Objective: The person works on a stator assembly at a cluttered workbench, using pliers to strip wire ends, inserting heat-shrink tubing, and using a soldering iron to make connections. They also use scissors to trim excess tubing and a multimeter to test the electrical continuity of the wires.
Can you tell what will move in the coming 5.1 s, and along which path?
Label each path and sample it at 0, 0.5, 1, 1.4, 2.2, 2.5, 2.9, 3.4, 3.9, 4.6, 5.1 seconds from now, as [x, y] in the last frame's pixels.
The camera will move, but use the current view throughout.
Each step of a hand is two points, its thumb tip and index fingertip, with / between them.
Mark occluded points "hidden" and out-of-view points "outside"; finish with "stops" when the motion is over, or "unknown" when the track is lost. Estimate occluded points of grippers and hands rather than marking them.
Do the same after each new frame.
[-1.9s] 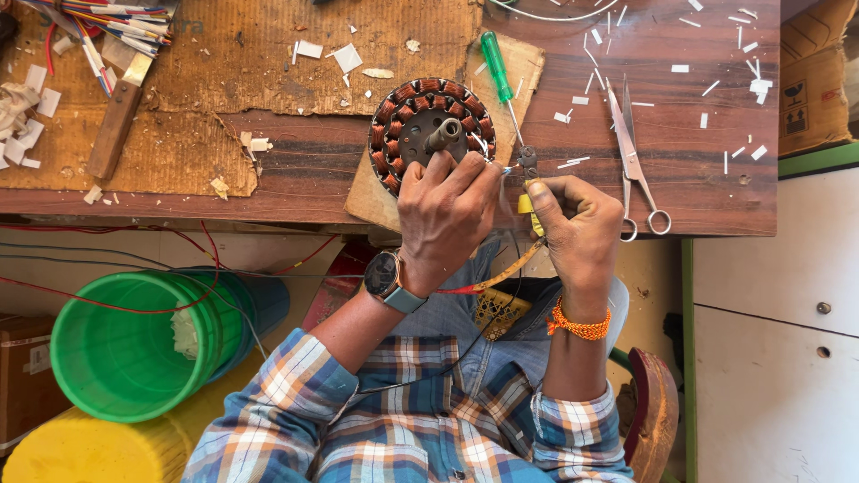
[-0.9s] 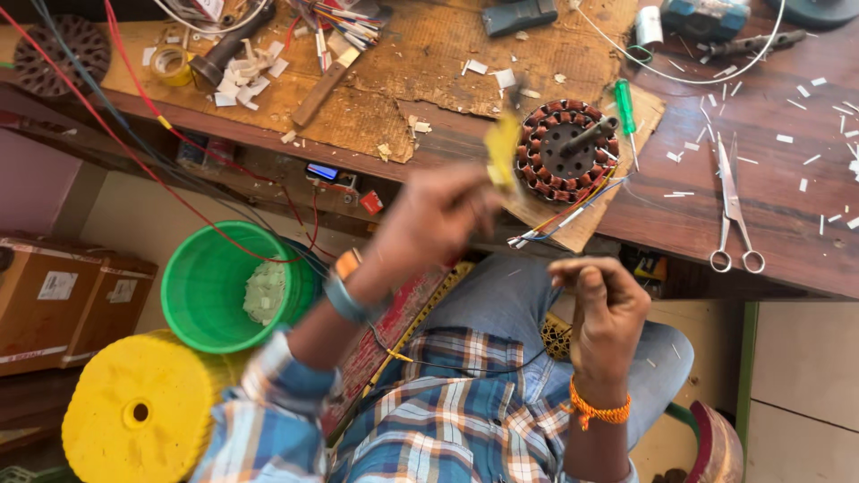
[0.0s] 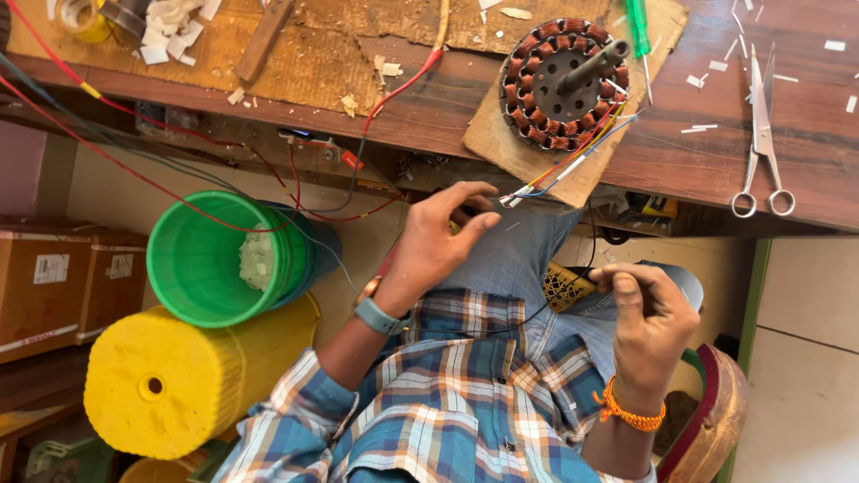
red, yellow and blue lead wires with white sleeves: [561, 168] [564, 170] [561, 170] [562, 170] [562, 167] [567, 164] [569, 171] [560, 177] [543, 182] [541, 168] [551, 181]
left hand: [495, 213]/[493, 188] [500, 204]/[500, 195] [501, 204]/[496, 200] [505, 189]/[493, 215] [505, 211]/[504, 179] [514, 208]/[510, 197] [534, 235]/[528, 225] [536, 270]/[540, 254] [457, 198]/[467, 190] [471, 201]/[472, 187] [468, 205]/[472, 193]
right hand: [619, 274]/[610, 273] [557, 225]/[560, 213] [517, 213]/[525, 200] [516, 205]/[524, 199] [514, 208]/[521, 195] [517, 209]/[526, 198] [545, 234]/[545, 236] [686, 220]/[681, 221] [698, 263]/[686, 254] [590, 240]/[593, 237] [539, 252]/[535, 234]

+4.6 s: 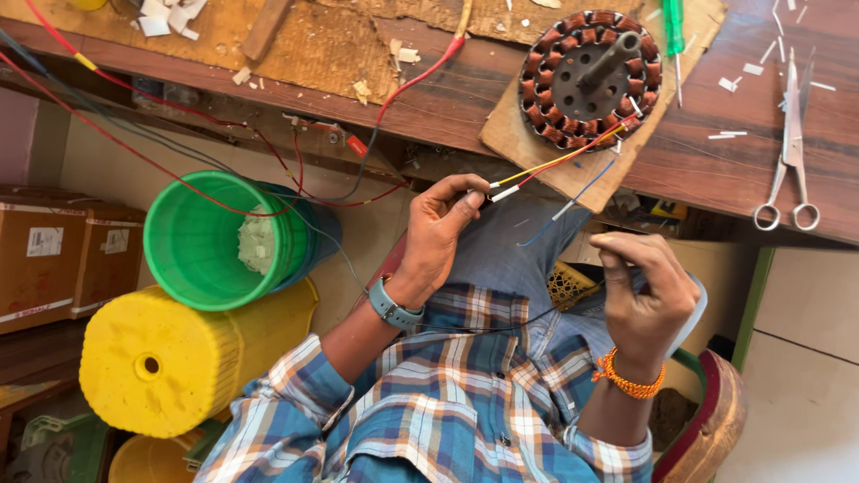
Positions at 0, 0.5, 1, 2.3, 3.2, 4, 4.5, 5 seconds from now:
red, yellow and blue lead wires with white sleeves: [557, 165] [567, 179] [568, 178] [572, 174] [573, 179] [574, 166] [574, 182] [570, 177]
left hand: [482, 196]/[484, 181] [479, 199]/[483, 187] [503, 260]/[502, 236] [506, 221]/[512, 217] [503, 235]/[505, 226] [509, 243]/[503, 211] [512, 234]/[517, 219] [501, 224]/[497, 239]
right hand: [604, 244]/[609, 241] [548, 251]/[547, 233] [537, 250]/[525, 242] [529, 229]/[541, 224] [519, 230]/[519, 222] [529, 229]/[531, 223] [528, 232]/[534, 225] [528, 223]/[535, 221]

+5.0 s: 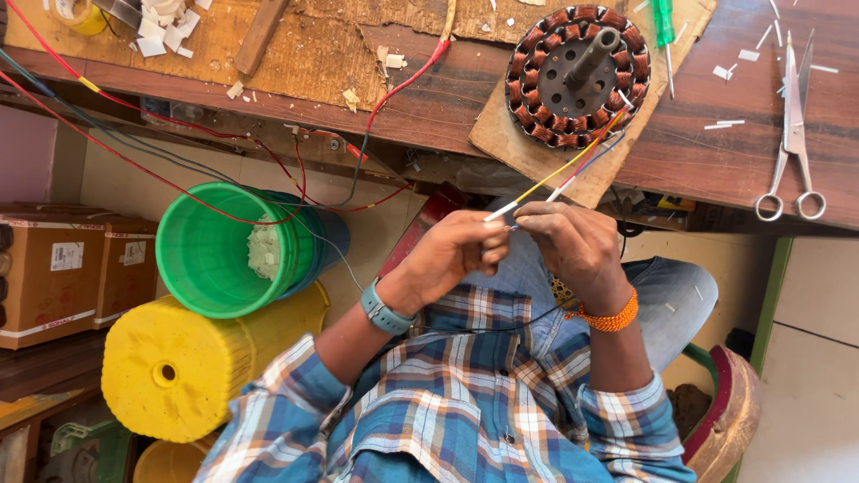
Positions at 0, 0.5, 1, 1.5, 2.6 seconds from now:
red, yellow and blue lead wires with white sleeves: [565, 173] [578, 167] [584, 169] [579, 169] [575, 172]
left hand: [498, 222]/[495, 238] [489, 210]/[500, 200] [492, 219]/[497, 198] [492, 220]/[492, 212] [492, 223]/[480, 207]
right hand: [525, 221]/[532, 218] [536, 211]/[539, 210] [517, 205]/[518, 204] [528, 206]/[532, 203] [507, 227]/[515, 224]

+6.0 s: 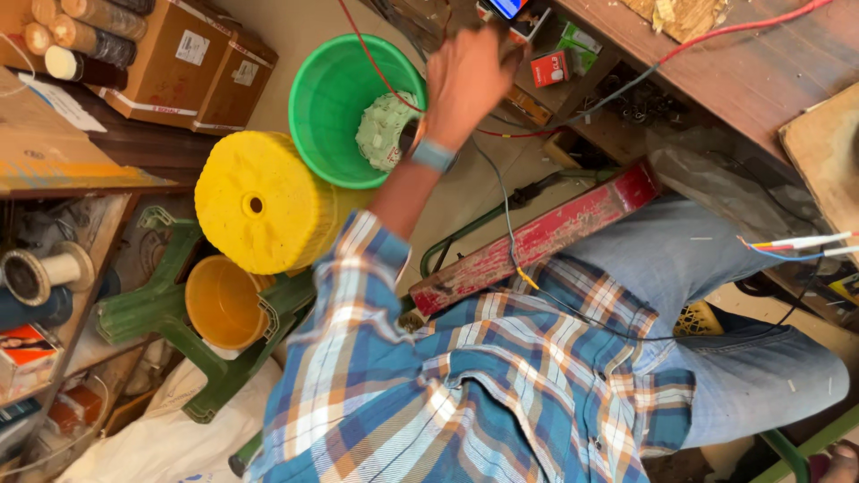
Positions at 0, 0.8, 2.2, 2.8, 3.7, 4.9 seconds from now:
red, yellow and blue lead wires with white sleeves: [805, 247] [805, 247] [805, 247] [805, 247] [805, 247] [818, 194]
left hand: [539, 48]/[507, 35] outside outside [676, 162]/[664, 118] outside [715, 158]/[723, 150]
right hand: [828, 404]/[826, 409] [856, 430]/outside outside [849, 419]/[852, 397] [853, 416]/outside [848, 389]/[855, 377]

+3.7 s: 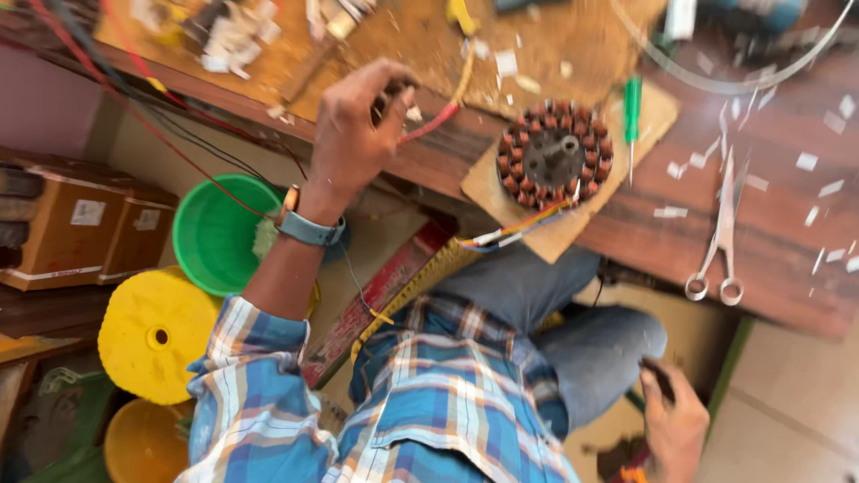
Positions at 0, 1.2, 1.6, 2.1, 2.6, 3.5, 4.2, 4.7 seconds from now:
red, yellow and blue lead wires with white sleeves: [514, 231] [508, 221] [510, 194] [530, 215] [522, 212] [526, 208] [530, 192] [495, 216]
left hand: [410, 96]/[408, 85] [442, 216]/[449, 209] [445, 188]/[447, 155] [487, 223]/[493, 197] [484, 218]/[487, 205] [479, 196]/[485, 188] [484, 174]/[493, 168] [443, 177]/[433, 151]
right hand: [644, 364]/[648, 350] [618, 344]/[622, 334] [601, 311]/[606, 302] [561, 265]/[568, 249] [538, 224]/[537, 211] [563, 211]/[572, 200] [531, 217]/[533, 201] [567, 207]/[578, 187]

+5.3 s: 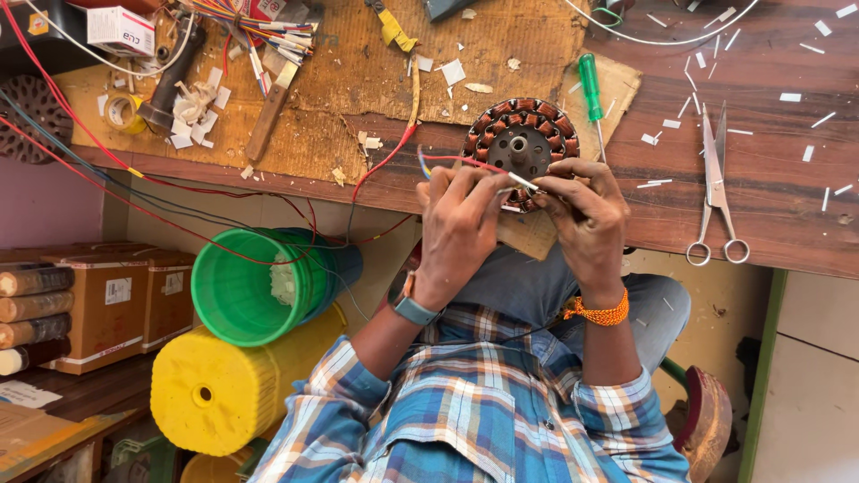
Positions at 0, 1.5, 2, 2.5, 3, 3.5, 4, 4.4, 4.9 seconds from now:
red, yellow and blue lead wires with white sleeves: [476, 166] [486, 208] [497, 214] [496, 225] [502, 221] [509, 218] [504, 212] [498, 210] [492, 201]
left hand: [504, 199]/[510, 178] [498, 212]/[497, 188] [495, 211]/[500, 192] [504, 204]/[502, 198] [508, 206]/[508, 196] [513, 211]/[520, 194] [502, 197]/[506, 185] [488, 212]/[486, 200] [493, 205]/[493, 190]
right hand: [535, 197]/[541, 177] [514, 203]/[520, 192] [519, 204]/[525, 192] [520, 205]/[529, 198] [532, 208]/[529, 197] [532, 206]/[542, 191] [552, 198]/[551, 190] [530, 204]/[536, 196] [521, 206]/[521, 193]

